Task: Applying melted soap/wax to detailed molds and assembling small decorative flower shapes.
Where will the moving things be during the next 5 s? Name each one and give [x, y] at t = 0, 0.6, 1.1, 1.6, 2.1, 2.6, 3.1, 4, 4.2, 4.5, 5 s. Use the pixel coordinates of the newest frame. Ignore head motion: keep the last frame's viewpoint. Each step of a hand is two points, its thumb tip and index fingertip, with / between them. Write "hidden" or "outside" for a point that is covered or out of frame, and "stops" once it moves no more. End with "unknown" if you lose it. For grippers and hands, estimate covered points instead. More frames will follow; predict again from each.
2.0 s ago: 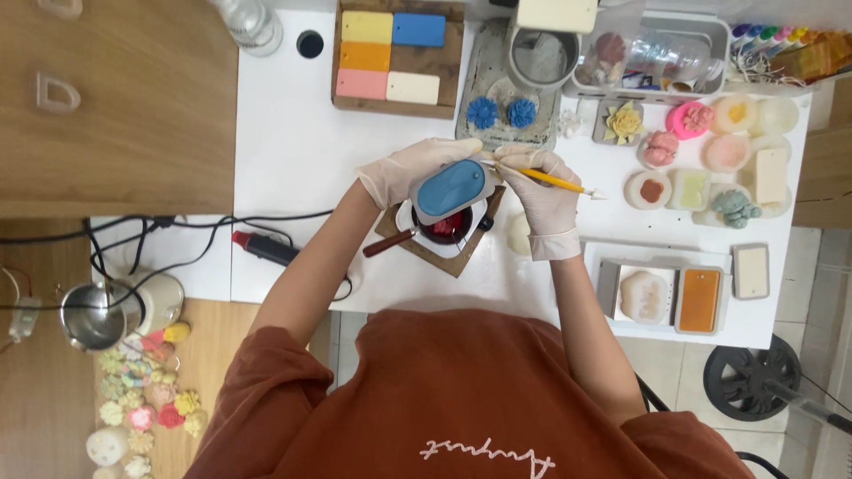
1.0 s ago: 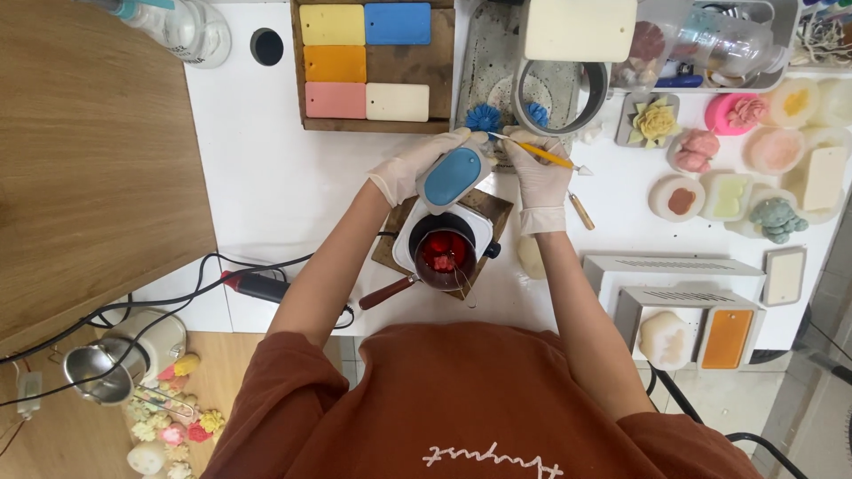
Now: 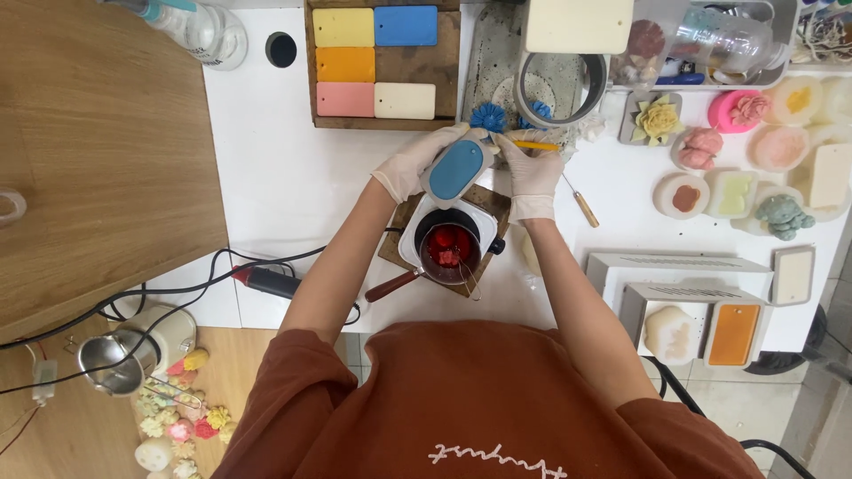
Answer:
gray silicone mold with blue oval wax: [457, 170] [441, 147] [437, 197] [441, 347] [401, 388] [427, 409] [442, 405] [457, 380] [457, 389] [456, 382] [449, 384]
yellow sculpting tool with white tips: [532, 145] [555, 150] [552, 252] [549, 297] [579, 364] [587, 349] [605, 345] [614, 334] [614, 332] [617, 340] [608, 345]
left hand: [461, 125]/[482, 135] [413, 101]/[471, 101] [366, 189]/[421, 138] [436, 382]/[414, 308] [352, 392]/[402, 320] [389, 418]/[433, 330] [404, 417]/[455, 324] [474, 405]/[446, 357] [420, 378]/[484, 323] [483, 393]/[469, 348] [429, 359]/[488, 324]
right hand: [499, 139]/[505, 137] [518, 140]/[513, 145] [513, 223]/[512, 212] [484, 282]/[494, 271] [522, 335]/[513, 324] [528, 330]/[515, 326] [545, 321]/[538, 314] [558, 309]/[553, 300] [559, 304]/[553, 297] [557, 310]/[551, 304] [545, 315]/[541, 314]

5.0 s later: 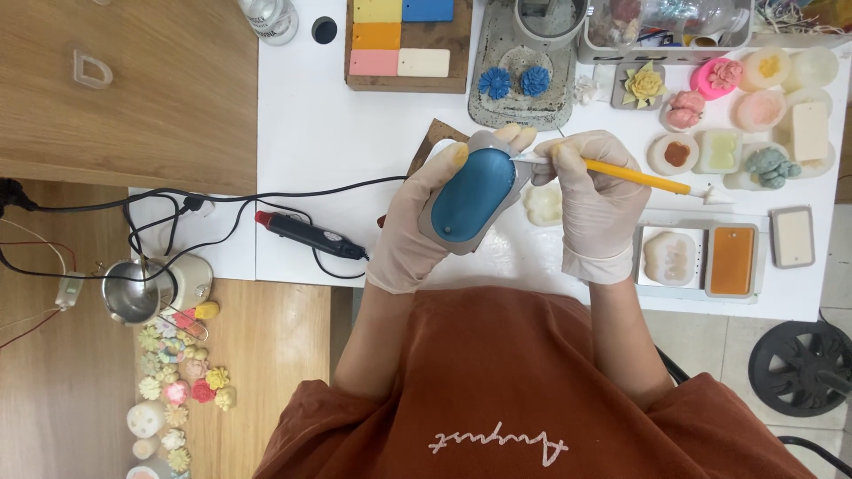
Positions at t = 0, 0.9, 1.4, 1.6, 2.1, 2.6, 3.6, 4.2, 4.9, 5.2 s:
gray silicone mold with blue oval wax: [474, 194] [468, 200] [462, 189] [467, 195] [468, 210] [458, 221] [458, 220] stops
yellow sculpting tool with white tips: [618, 173] [617, 173] [603, 147] [596, 131] [593, 134] [595, 137] [589, 176] [596, 168] [593, 165] [594, 172]
left hand: [461, 147]/[512, 134] [483, 241]/[497, 170] [453, 146]/[503, 146] [456, 153]/[487, 176] [450, 170]/[495, 165] [450, 176]/[497, 180] [445, 181]/[488, 179] [468, 228]/[454, 181] [443, 175]/[478, 188] [460, 175]/[489, 168]
right hand: [561, 149]/[557, 155] [554, 152]/[555, 157] [538, 146]/[535, 153] [534, 139]/[538, 144] [536, 142]/[553, 157] [541, 134]/[545, 146] [532, 175]/[546, 178] [552, 160]/[552, 166] [544, 161]/[546, 172] [545, 172]/[548, 181]

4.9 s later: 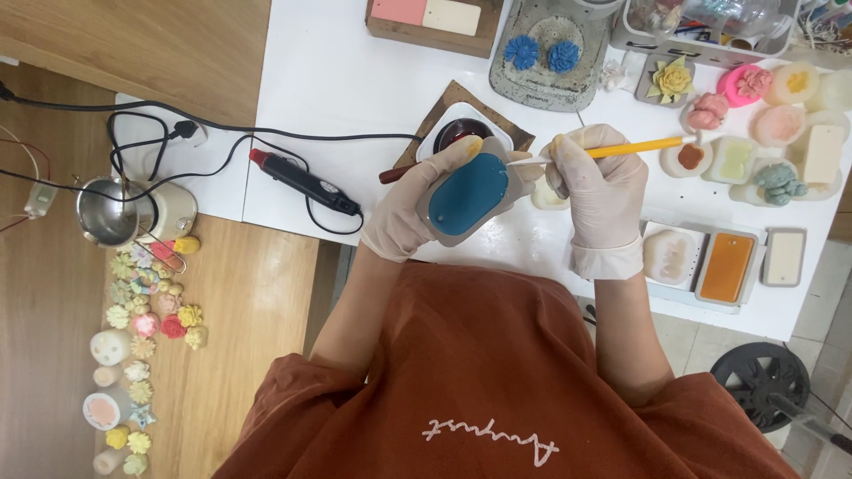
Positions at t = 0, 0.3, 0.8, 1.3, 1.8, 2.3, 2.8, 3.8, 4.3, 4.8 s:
gray silicone mold with blue oval wax: [469, 193] [469, 196] [471, 197] [479, 193] [481, 193] [486, 192] [487, 191] [451, 151] [497, 70] [536, 41]
yellow sculpting tool with white tips: [614, 150] [613, 157] [610, 158] [599, 161] [601, 162] [620, 162] [596, 172] [643, 185] [660, 191] [640, 198]
left hand: [453, 145]/[487, 164] [471, 147]/[503, 143] [497, 156]/[475, 155] [474, 188]/[481, 153] [479, 180]/[489, 152] [487, 146]/[527, 155] [475, 153]/[507, 158] [467, 177]/[460, 118] [489, 36]/[504, 46] [529, 11]/[529, 25]
right hand: [562, 141]/[563, 153] [563, 152]/[564, 162] [562, 147]/[557, 160] [571, 139]/[559, 157] [574, 142]/[561, 161] [570, 146]/[567, 153] [545, 163]/[551, 161] [593, 170]/[594, 170] [616, 179]/[612, 181] [598, 192]/[593, 190]

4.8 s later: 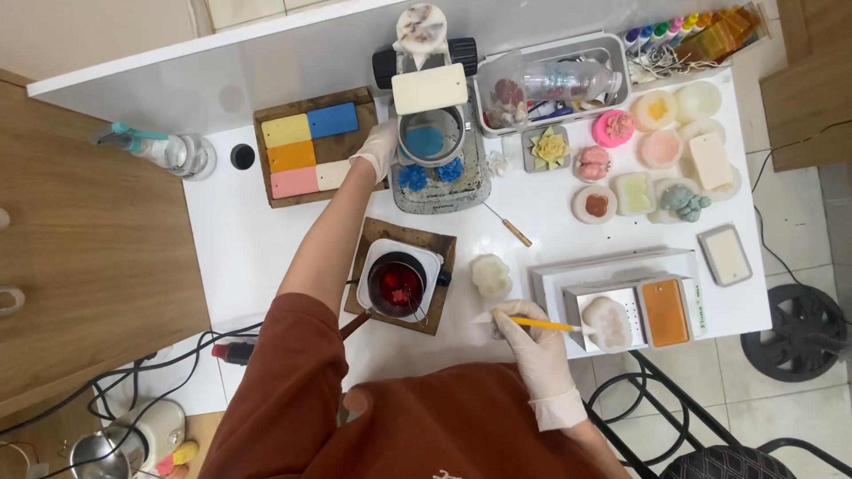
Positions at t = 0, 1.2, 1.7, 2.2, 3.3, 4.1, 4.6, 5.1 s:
gray silicone mold with blue oval wax: [423, 140] [383, 160] stops
yellow sculpting tool with white tips: [532, 322] [505, 184] [475, 203] stops
left hand: [404, 124]/[411, 131] [369, 362]/[364, 332] outside outside outside outside outside [374, 471]/[379, 434]
right hand: [499, 319]/[495, 314] [480, 191]/[509, 183] [396, 297]/[402, 285] [395, 379]/[389, 378] [399, 471]/[404, 444] outside/[385, 455] [400, 420]/[421, 408] [414, 397]/[425, 375]

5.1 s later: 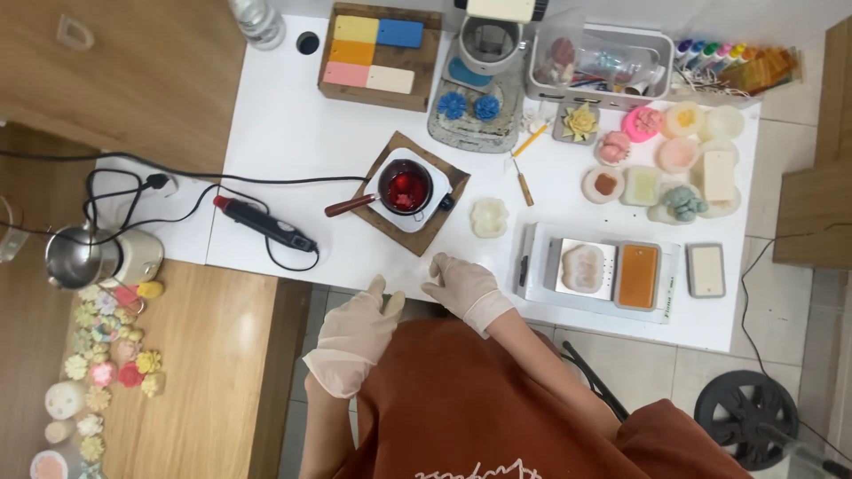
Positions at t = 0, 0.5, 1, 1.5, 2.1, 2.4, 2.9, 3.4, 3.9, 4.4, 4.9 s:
metal spoon with wire handle: [414, 208] [414, 208] [414, 208] [405, 194] [381, 190] [392, 174] [397, 175] [394, 194] [393, 190] [413, 196] [392, 196]
left hand: [380, 322]/[394, 292] [400, 230]/[391, 216] [368, 220]/[355, 187] [361, 215]/[362, 196] [367, 223]/[370, 205] stops
right hand: [426, 288]/[440, 275] [421, 258]/[450, 203] [410, 229]/[444, 192] [406, 195]/[418, 174] [398, 199]/[395, 190] [412, 188]/[408, 175] [418, 185]/[418, 175] [414, 194]/[412, 190] [412, 194]/[410, 191] [429, 192]/[424, 197] [420, 199]/[416, 198]

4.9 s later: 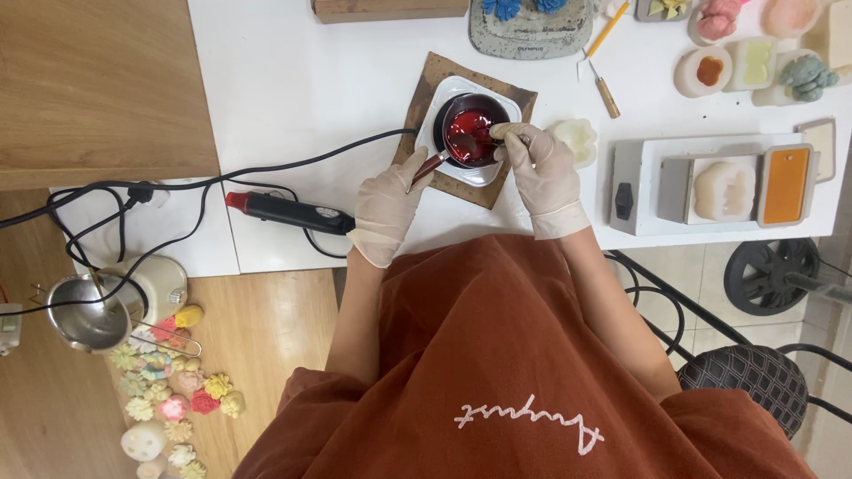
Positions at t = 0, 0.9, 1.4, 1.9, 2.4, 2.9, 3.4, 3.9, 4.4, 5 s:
metal spoon with wire handle: [483, 144] [482, 149] [491, 142] [492, 138] [492, 142] [496, 144] [503, 136] [498, 146] [489, 139] [488, 132]
left hand: [429, 177]/[424, 150] [430, 175]/[426, 149] [433, 178]/[424, 147] [432, 169]/[420, 139] [434, 169]/[431, 148] [437, 169]/[434, 150] [438, 171]/[434, 149] [442, 170]/[438, 151] [440, 171]/[436, 151] [437, 158]/[432, 125]
right hand: [509, 136]/[498, 133] [500, 162]/[491, 149] [509, 143]/[502, 133] [509, 135]/[502, 130] [504, 134]/[501, 132] [539, 116]/[520, 129] [525, 105]/[518, 115] [529, 102]/[514, 121] stops

